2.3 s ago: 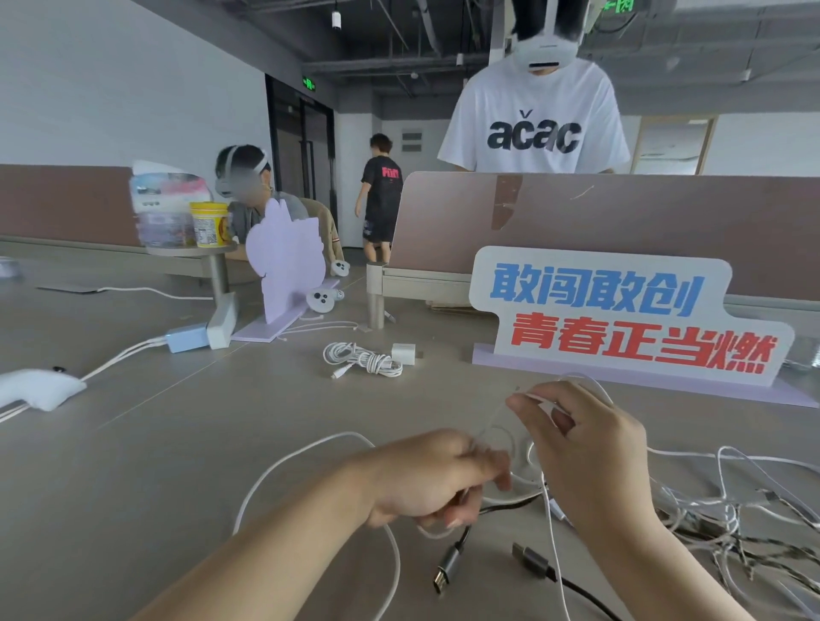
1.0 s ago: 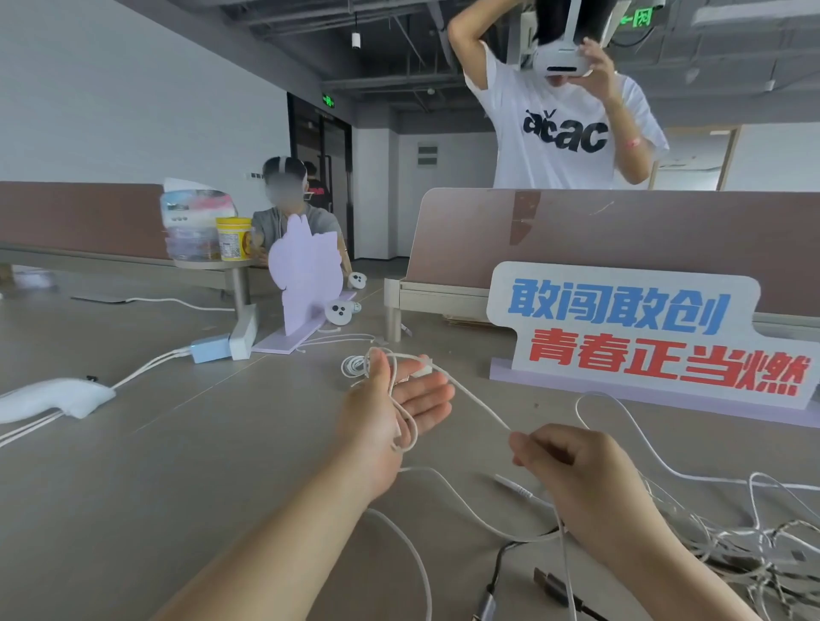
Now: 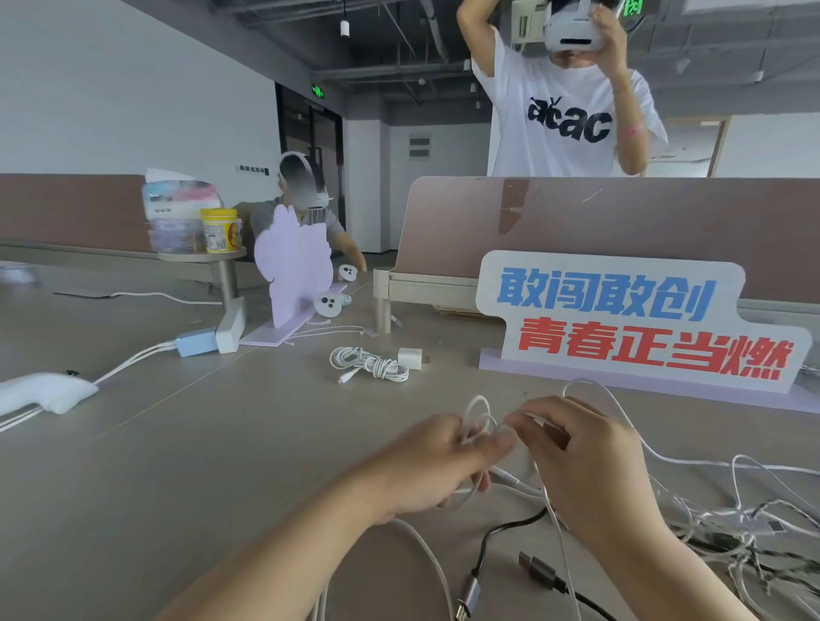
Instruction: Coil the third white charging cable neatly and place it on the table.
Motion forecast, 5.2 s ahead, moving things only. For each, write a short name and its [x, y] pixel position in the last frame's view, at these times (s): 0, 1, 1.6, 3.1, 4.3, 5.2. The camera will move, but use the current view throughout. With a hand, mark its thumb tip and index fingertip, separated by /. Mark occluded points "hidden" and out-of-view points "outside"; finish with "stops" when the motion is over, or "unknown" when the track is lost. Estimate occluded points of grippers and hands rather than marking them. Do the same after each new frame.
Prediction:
white charging cable: [479, 442] [414, 399] [469, 465] [474, 465] [395, 406] [484, 471]
left hand: [521, 427]/[491, 476] [411, 368]/[418, 396] [494, 419]/[505, 458] [491, 434]/[507, 464] [386, 350]/[411, 375] [523, 457]/[504, 511]
right hand: [509, 424]/[508, 426] [487, 424]/[520, 438] [499, 415]/[519, 422] [496, 428]/[504, 427] [511, 424]/[522, 443] [487, 429]/[518, 453]

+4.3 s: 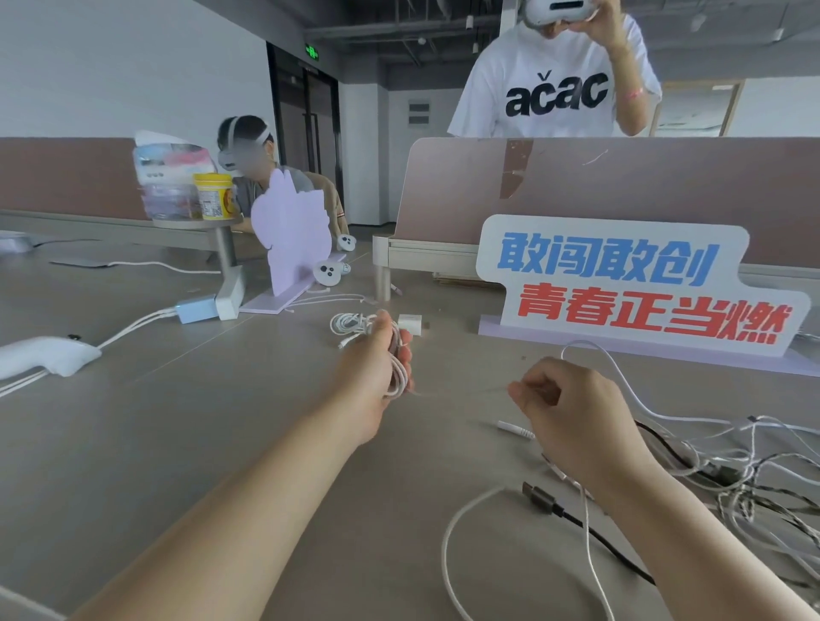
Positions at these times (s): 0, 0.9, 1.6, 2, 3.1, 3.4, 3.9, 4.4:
white charging cable: [396, 365] [483, 424] [376, 352] [451, 383] [388, 352] [389, 358] [461, 407] [472, 428]
left hand: [386, 311]/[411, 336] [521, 410]/[502, 461] [338, 299]/[380, 310] [465, 367]/[466, 397] [366, 299]/[410, 302] [368, 305]/[404, 323] [480, 376]/[486, 409] [500, 363]/[516, 436]
right hand: [510, 381]/[520, 399] [486, 386]/[516, 408] [492, 408]/[524, 431] [502, 386]/[504, 394] [504, 393]/[508, 415] [511, 383]/[510, 394] [505, 380]/[500, 390] [511, 378]/[506, 395]

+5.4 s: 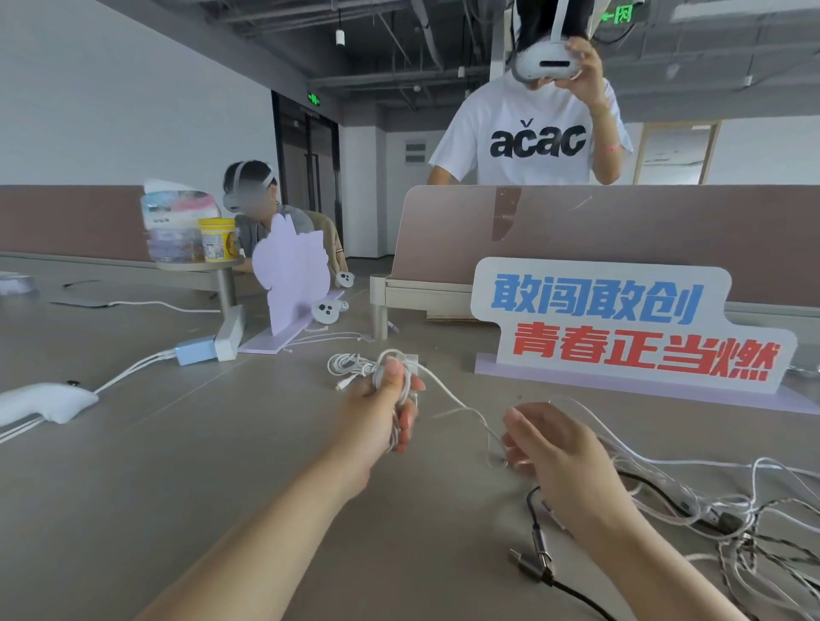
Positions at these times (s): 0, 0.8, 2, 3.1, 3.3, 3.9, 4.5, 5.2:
white charging cable: [400, 391] [372, 398] [367, 393] [395, 402] [472, 489] [431, 401] [424, 410] [424, 408]
left hand: [395, 352]/[422, 390] [357, 344]/[389, 373] [342, 345]/[382, 356] [392, 363]/[410, 394] [481, 410]/[491, 504] [428, 354]/[438, 421] [412, 364]/[424, 414] [422, 396]/[436, 409]
right hand: [501, 414]/[497, 428] [573, 409]/[554, 399] [551, 445]/[538, 422] [464, 441]/[471, 450] [490, 431]/[501, 425] [468, 438]/[476, 463] [455, 459]/[472, 484] [461, 454]/[479, 477]

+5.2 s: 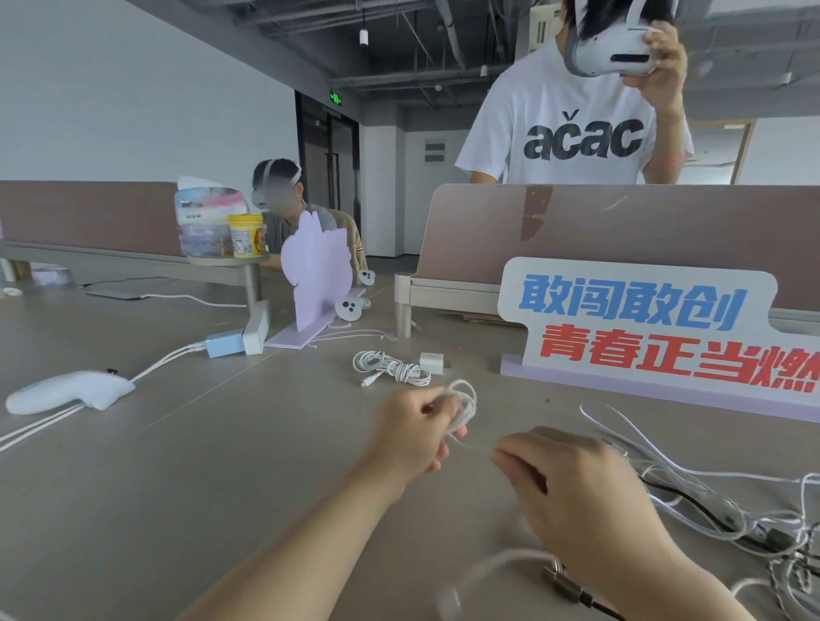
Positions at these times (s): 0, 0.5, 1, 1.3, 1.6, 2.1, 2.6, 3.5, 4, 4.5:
white charging cable: [457, 407] [546, 476] [520, 447] [526, 447] [478, 412] [450, 395] [518, 468] [499, 446] [479, 393] [488, 422]
left hand: [454, 396]/[468, 409] [538, 453]/[540, 448] [492, 422]/[520, 431] [519, 400]/[541, 405] [469, 388]/[484, 411] [458, 379]/[466, 393] [509, 403]/[492, 489] [459, 418]/[503, 418] [469, 365]/[502, 396] [493, 407]/[506, 390]
right hand: [498, 455]/[516, 480] [537, 426]/[542, 442] [544, 425]/[552, 451] [547, 454]/[553, 452] [507, 448]/[507, 488] [491, 464]/[498, 507] [519, 440]/[526, 450] [531, 459]/[520, 494] [526, 463]/[534, 501] [517, 453]/[529, 478]

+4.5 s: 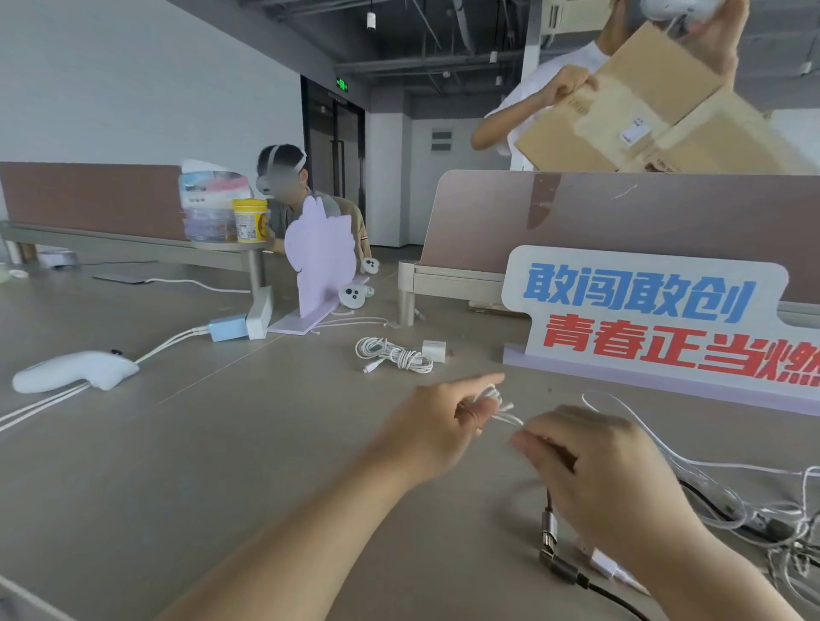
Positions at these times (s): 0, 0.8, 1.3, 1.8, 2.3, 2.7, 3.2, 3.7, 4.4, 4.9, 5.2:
white charging cable: [489, 407] [532, 427] [480, 418] [542, 464] [478, 383] [494, 394] [472, 379] [472, 405] [509, 391] [506, 396] [509, 403]
left hand: [495, 393]/[508, 376] [518, 400]/[541, 386] [456, 401]/[456, 421] [541, 437]/[535, 441] [466, 387]/[471, 397] [497, 380]/[488, 409] [463, 399]/[463, 399] [477, 405]/[477, 418] [512, 403]/[516, 383] [513, 411]/[513, 373] [521, 421]/[520, 375]
right hand: [517, 438]/[530, 463] [531, 447]/[528, 484] [499, 451]/[539, 482] [541, 413]/[555, 459] [539, 420]/[535, 386] [513, 413]/[496, 427] [508, 444]/[503, 470] [514, 428]/[511, 417] [530, 390]/[531, 421] [529, 420]/[526, 421] [531, 425]/[519, 430]

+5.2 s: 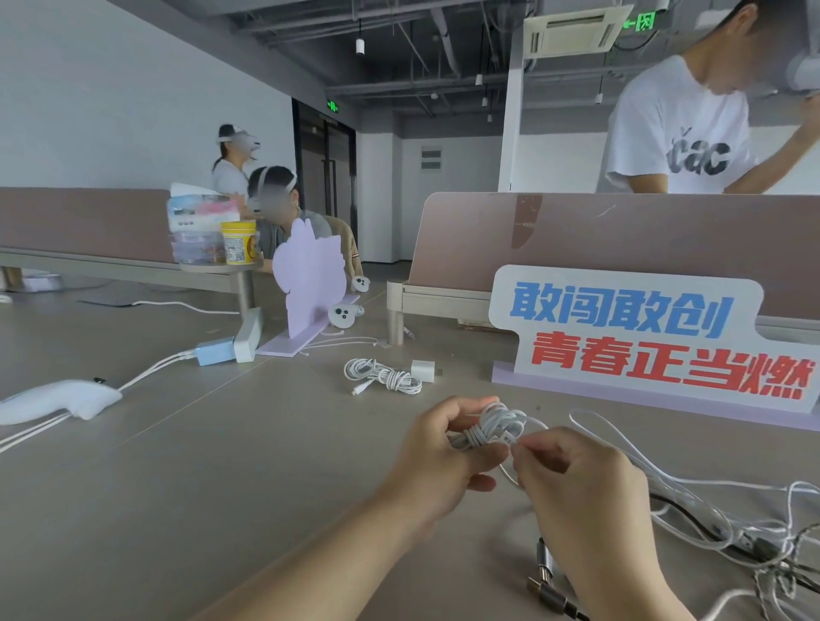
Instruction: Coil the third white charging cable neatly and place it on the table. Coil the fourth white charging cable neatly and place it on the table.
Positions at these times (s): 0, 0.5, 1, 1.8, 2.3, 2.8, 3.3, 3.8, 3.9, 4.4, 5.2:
white charging cable: [493, 426] [497, 429] [507, 427] [502, 429] [512, 439] [502, 457] [399, 413] [380, 395] stops
white charging cable: hidden hidden hidden hidden hidden hidden [609, 498] [609, 498] [609, 498] [609, 498] [503, 438]
black cable with silver plug: [669, 503] [669, 503] [669, 503] [669, 503] [669, 503] [669, 503] [669, 503] [669, 503] [669, 503] [669, 503] [597, 466]
left hand: [506, 444]/[503, 398] [510, 445]/[503, 421] [514, 433]/[508, 421] [505, 430]/[505, 418] [505, 417]/[534, 441] [488, 446]/[497, 467] [418, 426]/[413, 411] [376, 394]/[377, 385] [379, 388]/[376, 377] [413, 428]/[432, 417] [389, 416]/[387, 432]
right hand: [516, 448]/[504, 454] [522, 450]/[513, 461] [521, 441]/[503, 444] [518, 447]/[510, 430] [556, 411]/[500, 432] [577, 417]/[567, 411] [420, 426]/[417, 418] [394, 401]/[388, 395] [396, 394]/[391, 392] [471, 416]/[457, 390] [596, 472]/[589, 461]

